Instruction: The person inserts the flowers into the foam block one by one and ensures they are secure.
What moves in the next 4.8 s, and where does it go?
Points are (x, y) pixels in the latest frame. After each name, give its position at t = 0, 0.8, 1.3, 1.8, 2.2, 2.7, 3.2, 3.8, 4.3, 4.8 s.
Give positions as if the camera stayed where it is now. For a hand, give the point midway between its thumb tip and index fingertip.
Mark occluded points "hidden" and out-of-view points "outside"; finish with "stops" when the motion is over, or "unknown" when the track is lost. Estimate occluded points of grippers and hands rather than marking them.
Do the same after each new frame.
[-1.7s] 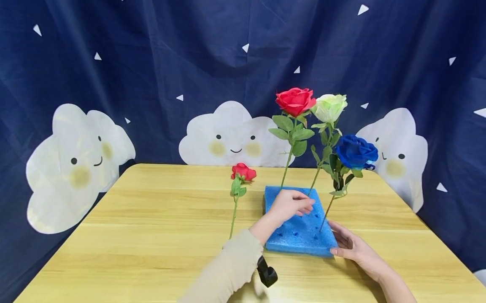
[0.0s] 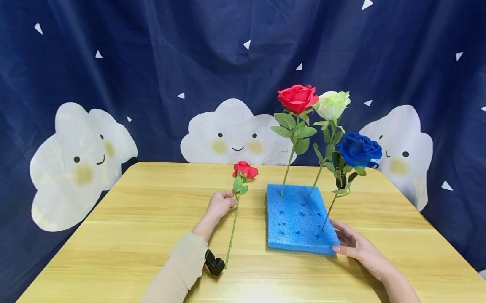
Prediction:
red artificial rose: (239, 192) (242, 193) (246, 192) (252, 195) (249, 190) (243, 182) (238, 162) (242, 146) (265, 143) (299, 151)
left hand: (234, 200) (237, 207) (240, 210) (241, 212) (241, 208) (239, 201) (238, 184) (245, 170) (266, 167) (294, 175)

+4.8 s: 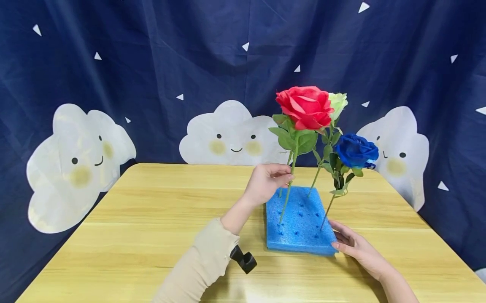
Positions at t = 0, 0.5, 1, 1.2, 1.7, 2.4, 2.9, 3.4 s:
red artificial rose: (296, 151) (297, 152) (298, 157) (300, 162) (298, 163) (298, 163) (296, 163) hidden
left hand: (292, 176) (294, 175) (294, 181) (295, 186) (294, 189) stops

